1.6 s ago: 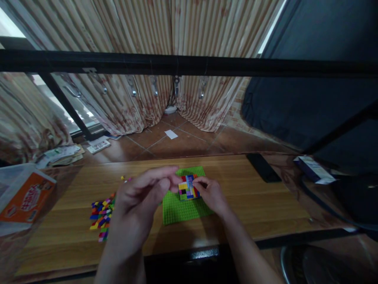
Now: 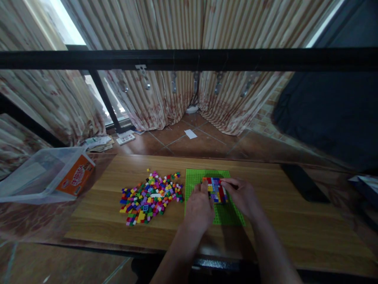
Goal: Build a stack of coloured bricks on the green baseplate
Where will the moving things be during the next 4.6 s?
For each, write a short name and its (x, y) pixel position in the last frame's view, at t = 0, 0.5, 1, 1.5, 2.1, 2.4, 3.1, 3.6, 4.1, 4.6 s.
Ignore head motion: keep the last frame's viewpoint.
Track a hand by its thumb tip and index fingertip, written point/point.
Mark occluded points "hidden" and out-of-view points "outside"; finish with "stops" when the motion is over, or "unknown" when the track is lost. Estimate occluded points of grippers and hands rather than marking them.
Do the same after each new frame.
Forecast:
small red brick: hidden hidden hidden hidden hidden (153, 181) (202, 183) (219, 181) (216, 186) (216, 184)
left hand: (209, 200)/(207, 182) (210, 200)/(208, 183) (208, 200)/(205, 182) (209, 202)/(206, 183) (163, 178)/(165, 174) (166, 179)/(165, 177) (199, 187)/(204, 187) (198, 191)/(200, 183) (204, 197)/(205, 189) (204, 198)/(204, 190)
right hand: (222, 182)/(219, 183) (218, 184)/(217, 184) (216, 183)/(218, 183) (215, 184)/(219, 182) (224, 178)/(223, 179) (222, 180)/(222, 180) (207, 181)/(204, 183) (220, 182)/(219, 182) (219, 189)/(218, 187) (216, 186)/(219, 185)

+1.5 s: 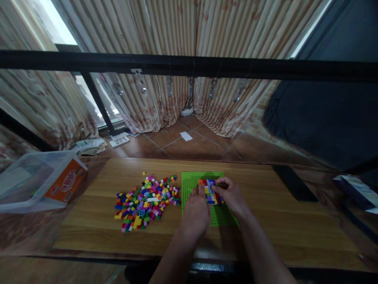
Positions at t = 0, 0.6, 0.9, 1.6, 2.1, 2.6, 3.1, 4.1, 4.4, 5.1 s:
small red brick: hidden hidden (149, 185) (199, 185) (216, 183) (213, 188) stops
left hand: (206, 204)/(203, 185) (160, 182)/(162, 178) (163, 182)/(162, 181) (197, 189)/(201, 190) (195, 193)/(197, 185) (201, 200)/(201, 192) (201, 200)/(201, 192) (199, 200)/(201, 192) (200, 201)/(203, 193) (163, 176)/(168, 180)
right hand: (211, 186)/(216, 184) (220, 180)/(219, 181) (218, 182)/(219, 182) (204, 184)/(201, 186) (217, 184)/(216, 184) (216, 191)/(214, 189) (213, 188)/(215, 187) (215, 186)/(218, 180) (219, 182)/(217, 179) (186, 191)/(183, 190)

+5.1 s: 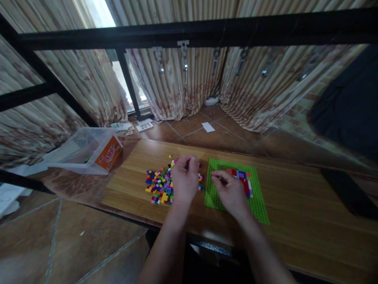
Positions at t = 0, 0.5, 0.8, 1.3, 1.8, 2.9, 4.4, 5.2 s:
small blue brick: hidden hidden hidden (206, 163) (255, 177) (246, 177) hidden hidden
left hand: (194, 158)/(198, 163) (160, 155)/(159, 155) (169, 155)/(167, 154) (187, 157)/(183, 155) (229, 188)/(225, 179) (229, 193)/(226, 183) (177, 153)/(177, 155) (124, 159)/(125, 159)
right hand: (214, 177)/(210, 176) (180, 174)/(181, 171) (184, 173)/(182, 172) (210, 165)/(208, 163) (258, 179)/(250, 177) (249, 177)/(246, 179) (232, 172)/(230, 178) (185, 184)/(181, 183)

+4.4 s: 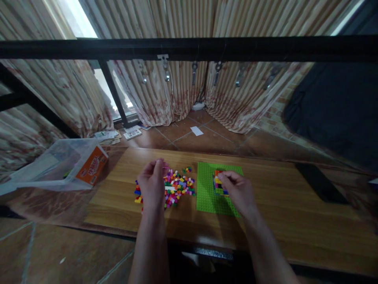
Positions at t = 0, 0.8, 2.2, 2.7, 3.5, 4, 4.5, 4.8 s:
small purple brick: hidden hidden hidden hidden (193, 169) (240, 168) (243, 172) (229, 174)
left hand: (165, 161)/(166, 162) (109, 172)/(110, 172) (130, 166)/(127, 166) (129, 165)/(127, 166) (135, 164)/(135, 164) (202, 176)/(204, 176) (218, 187)/(220, 188) (216, 185)/(219, 185)
right hand: (220, 175)/(218, 181) (176, 191)/(173, 190) (159, 189)/(159, 189) (159, 191)/(160, 192) (196, 169)/(194, 166) (242, 166)/(240, 166) (244, 169)/(244, 169) (230, 174)/(230, 171)

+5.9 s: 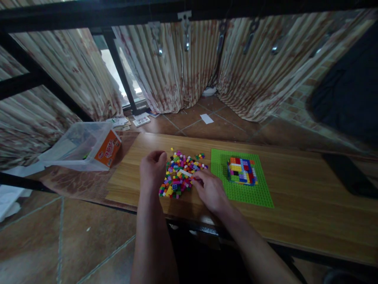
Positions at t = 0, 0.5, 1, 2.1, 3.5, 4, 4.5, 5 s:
long white brick: (185, 173) (185, 173) (184, 172) (198, 163) (249, 174) stops
left hand: (166, 156)/(167, 155) (179, 154)/(178, 154) (182, 154)/(180, 154) (186, 161)/(188, 161) (239, 179)/(245, 175) (242, 183)/(250, 176) stops
right hand: (194, 180)/(191, 180) (189, 174)/(188, 174) (190, 174)/(187, 172) (202, 167)/(201, 165) (247, 183)/(245, 168) (248, 182)/(247, 166) (249, 181)/(247, 164) (249, 182)/(248, 163)

